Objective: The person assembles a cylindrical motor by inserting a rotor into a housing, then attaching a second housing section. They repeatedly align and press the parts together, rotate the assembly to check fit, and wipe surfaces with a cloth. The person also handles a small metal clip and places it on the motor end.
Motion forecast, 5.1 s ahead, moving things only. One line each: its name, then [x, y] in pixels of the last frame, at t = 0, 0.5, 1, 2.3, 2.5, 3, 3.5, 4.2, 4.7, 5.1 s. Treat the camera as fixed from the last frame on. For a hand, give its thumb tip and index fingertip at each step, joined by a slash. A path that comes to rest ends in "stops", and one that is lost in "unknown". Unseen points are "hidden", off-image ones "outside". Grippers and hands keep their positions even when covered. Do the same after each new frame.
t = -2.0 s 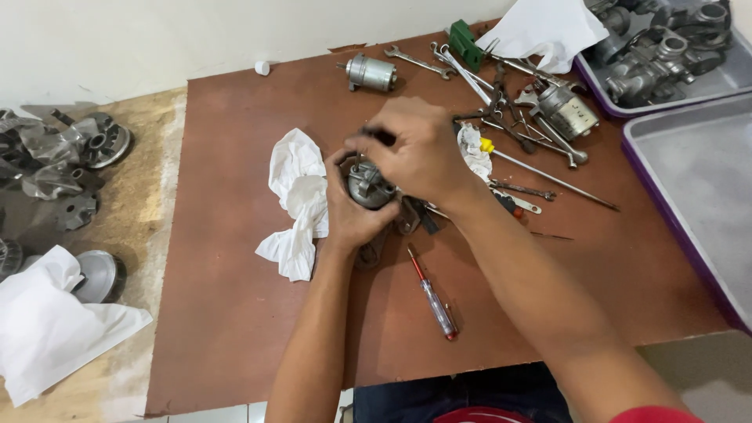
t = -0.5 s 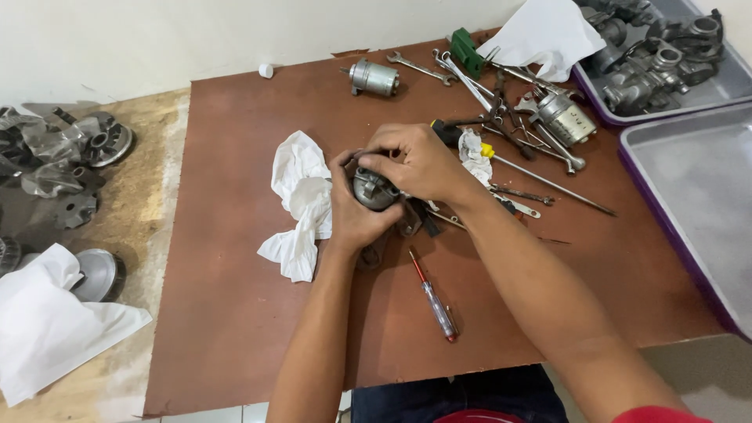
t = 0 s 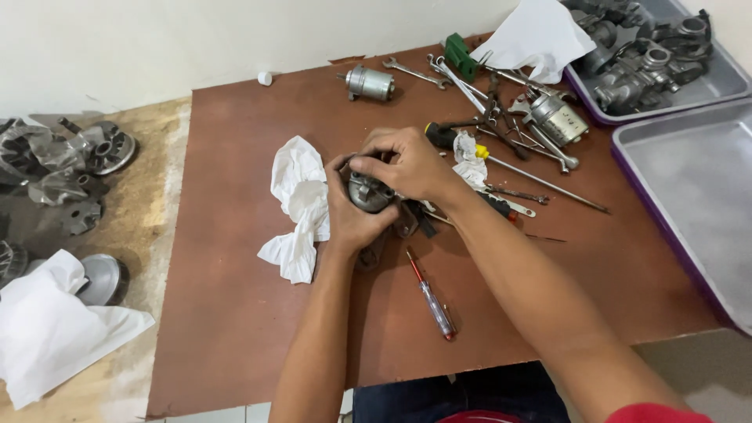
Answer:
dark cylindrical motor with grey end cap: [370, 192] [371, 193] [368, 193] [367, 193] [365, 193] [367, 191] [356, 182] [351, 181] [361, 186] [357, 184]
long thin metal bolt: [438, 217] [438, 217] [438, 217] hidden hidden hidden [462, 231] hidden hidden [386, 190]
left hand: [394, 204]/[351, 159] [395, 204]/[352, 160] [392, 204]/[349, 159] [389, 204]/[346, 160] [389, 204]/[345, 161] [391, 204]/[347, 157] [378, 193]/[332, 154] [372, 190]/[328, 153] [387, 200]/[341, 156] [384, 198]/[337, 155]
right hand: [354, 166]/[360, 168] [352, 171]/[357, 168] [352, 171]/[354, 168] [345, 172]/[351, 167] [344, 168]/[348, 169] [345, 171]/[356, 161] [434, 225]/[441, 207] [453, 220]/[465, 210] [438, 219]/[444, 211] [384, 184]/[385, 181]

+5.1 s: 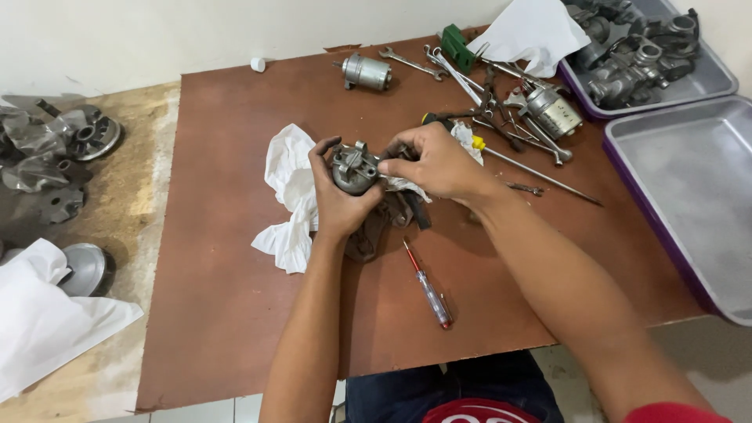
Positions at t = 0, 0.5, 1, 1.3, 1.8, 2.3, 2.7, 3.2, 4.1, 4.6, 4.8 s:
dark cylindrical motor with grey end cap: [355, 169] [353, 171] [355, 170] [354, 169] [348, 171] [339, 171] [345, 172] [338, 168] [346, 170] stops
long thin metal bolt: [385, 175] [385, 165] [385, 153] [379, 150] hidden hidden hidden hidden hidden hidden hidden
left hand: [382, 184]/[335, 139] [377, 184]/[333, 140] [381, 181]/[334, 139] [380, 180]/[334, 139] [381, 185]/[332, 142] [370, 180]/[321, 143] [369, 183]/[324, 144] [362, 177]/[328, 140] [377, 183]/[334, 142] stops
right hand: [384, 169]/[384, 167] [371, 170]/[376, 166] [404, 116]/[380, 96] [395, 122]/[370, 107] [359, 156]/[347, 134] [361, 157]/[339, 147] [362, 154]/[351, 151] [352, 154]/[346, 147] [357, 158]/[367, 154] [351, 166]/[360, 159] [349, 164]/[357, 163]

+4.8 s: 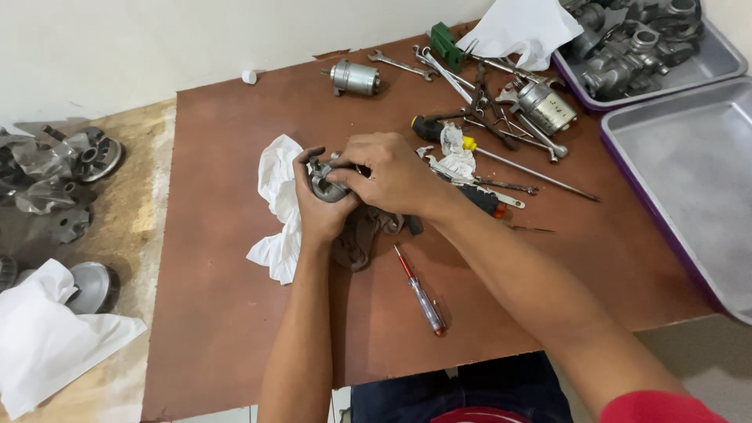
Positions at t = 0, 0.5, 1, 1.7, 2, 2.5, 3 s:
dark cylindrical motor with grey end cap: [329, 181] [329, 179] [332, 176] [335, 179] [311, 176] [311, 191] [317, 191]
left hand: [364, 191]/[318, 152] [363, 190]/[315, 150] [363, 187]/[317, 150] [366, 193]/[323, 149] [339, 180]/[300, 152] [284, 168]/[301, 164] [317, 170]/[307, 155]
right hand: [329, 174]/[337, 173] [340, 173]/[342, 176] [347, 171]/[344, 171] [343, 170]/[342, 166] [356, 165]/[353, 158] [316, 224]/[328, 181] [319, 226]/[334, 181]

